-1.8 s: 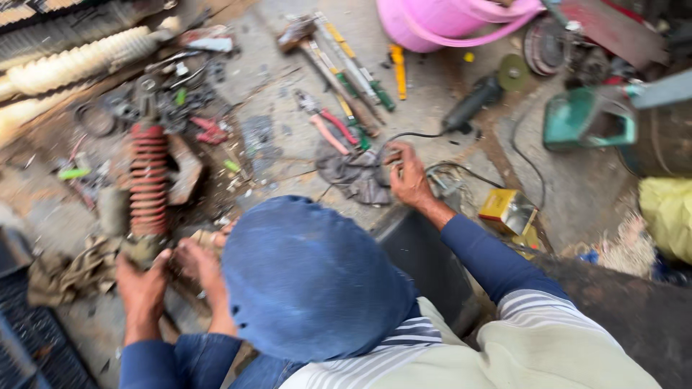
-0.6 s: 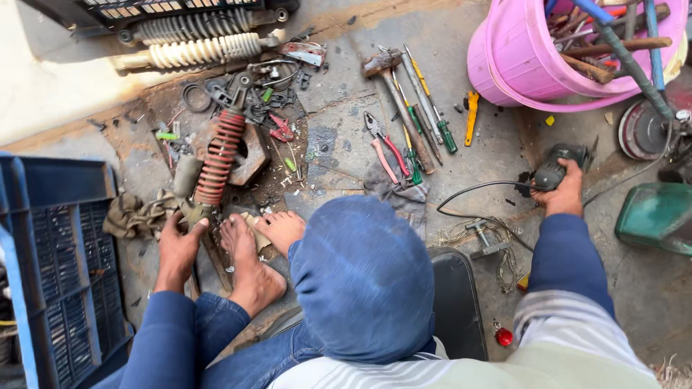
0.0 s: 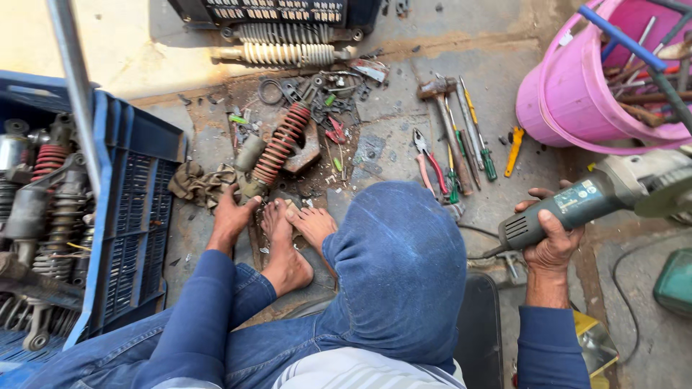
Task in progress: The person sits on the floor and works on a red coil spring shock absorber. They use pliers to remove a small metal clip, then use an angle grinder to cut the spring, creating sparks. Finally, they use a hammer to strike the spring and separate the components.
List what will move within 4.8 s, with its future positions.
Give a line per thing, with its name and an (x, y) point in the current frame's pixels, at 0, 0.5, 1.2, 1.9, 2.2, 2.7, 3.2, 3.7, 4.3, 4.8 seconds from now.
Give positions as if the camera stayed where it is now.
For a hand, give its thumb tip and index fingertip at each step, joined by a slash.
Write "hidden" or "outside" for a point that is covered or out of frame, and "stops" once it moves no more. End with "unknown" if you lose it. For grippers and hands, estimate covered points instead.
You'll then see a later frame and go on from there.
angle grinder with green disc: (595, 198) (396, 107) (349, 119) (358, 117) (351, 115) (350, 120) (341, 117) (339, 113) (327, 124) (334, 123)
left hand: (261, 193)/(235, 177) (373, 191)/(357, 144) (359, 194)/(351, 172) (362, 194)/(354, 179) (363, 191)/(355, 178) (364, 196)/(355, 183) (368, 197)/(357, 179) (275, 181)/(223, 158) (281, 180)/(233, 150) (280, 178)/(231, 151)
right hand: (540, 213)/(559, 187) (383, 131)/(394, 103) (391, 112)/(349, 121) (400, 114)/(357, 128) (397, 120)/(352, 121) (390, 117)/(352, 127) (353, 125)/(346, 120) (348, 136)/(360, 121) (344, 149)/(351, 131) (347, 146)/(362, 114)

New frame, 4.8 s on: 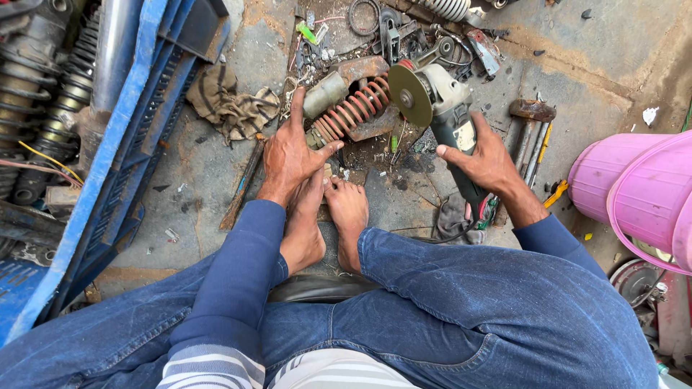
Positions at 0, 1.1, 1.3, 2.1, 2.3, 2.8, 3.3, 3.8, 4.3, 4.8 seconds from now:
right hand: (440, 151)/(463, 116) (429, 145)/(453, 110) (428, 144)/(451, 111) (426, 145)/(452, 110) (426, 146)/(452, 111) (428, 146)/(452, 112) stops

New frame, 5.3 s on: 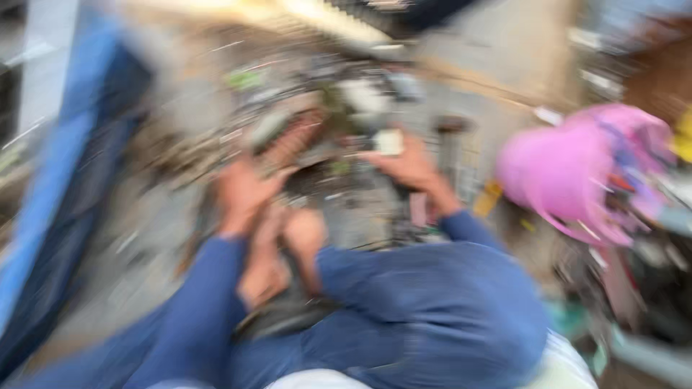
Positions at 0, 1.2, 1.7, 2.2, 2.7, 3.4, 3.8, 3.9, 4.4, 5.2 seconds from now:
angle grinder with green disc: (375, 121) hidden (399, 158) (378, 142) (368, 137) (363, 145) (361, 143) (360, 142) (362, 142) (358, 135)
right hand: (363, 159)/(384, 130) (473, 238)/(481, 201) (374, 199)/(394, 169) (371, 165)/(390, 131) (366, 157)/(380, 127) (359, 161)/(372, 134) (357, 161)/(369, 133) (356, 161)/(369, 134) (356, 161)/(369, 135) (357, 155)/(372, 126)

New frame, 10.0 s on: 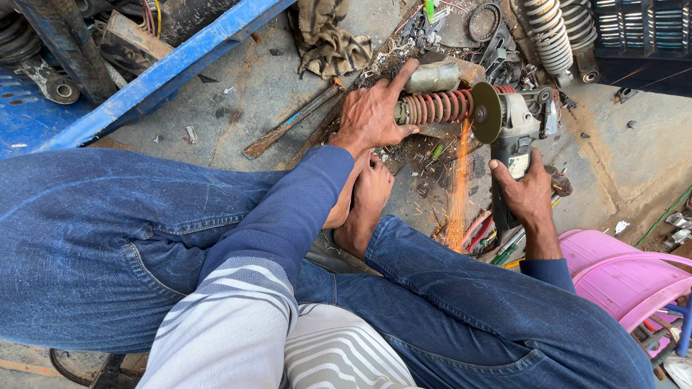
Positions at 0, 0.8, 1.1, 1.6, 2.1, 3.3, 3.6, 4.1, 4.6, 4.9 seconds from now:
red coil spring shock absorber: (451, 106) (450, 106) (450, 106) (451, 106) (449, 106) (463, 120) (455, 125) (450, 111) (446, 111) (445, 107)
angle grinder with green disc: (508, 146) (509, 143) (509, 143) (510, 145) (510, 145) (533, 162) (525, 165) (511, 167) (501, 162) (497, 160)
left hand: (413, 134)/(411, 57) (413, 134)/(411, 57) (413, 135)/(411, 57) (413, 134)/(411, 57) (412, 133)/(410, 57) (387, 128)/(406, 92) (381, 132)/(391, 105) (392, 148)/(383, 122) (382, 148)/(380, 117) (379, 142)/(377, 107)
right hand: (493, 161)/(516, 154) (494, 161)/(516, 151) (494, 160)/(516, 152) (494, 161)/(517, 156) (494, 163)/(517, 153) (522, 176)/(529, 167) (514, 181)/(521, 170) (503, 184)/(518, 170) (493, 180)/(512, 165) (486, 178)/(514, 163)

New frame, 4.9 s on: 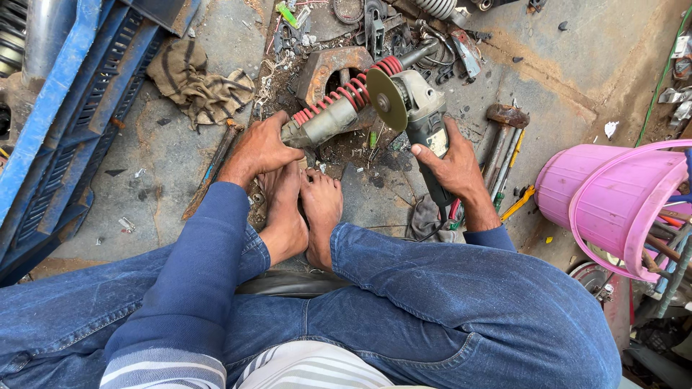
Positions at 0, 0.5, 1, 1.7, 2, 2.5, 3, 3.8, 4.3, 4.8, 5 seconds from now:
angle grinder with green disc: (419, 125) (416, 125) (412, 121) (412, 121) (411, 125) (409, 127) (411, 123) (409, 115) stops
left hand: (298, 156)/(286, 123) (307, 153)/(292, 127) (307, 149)/(295, 124) (309, 145)/(294, 124) (309, 145)/(293, 122) (308, 143)/(292, 121) (306, 140)/(290, 124) stops
right hand: (412, 148)/(441, 120) (407, 149)/(436, 119) (404, 147)/(433, 117) (403, 146)/(433, 119) (400, 148)/(428, 124) (399, 149)/(428, 123) (397, 147)/(429, 120) (395, 139)/(425, 114) stops

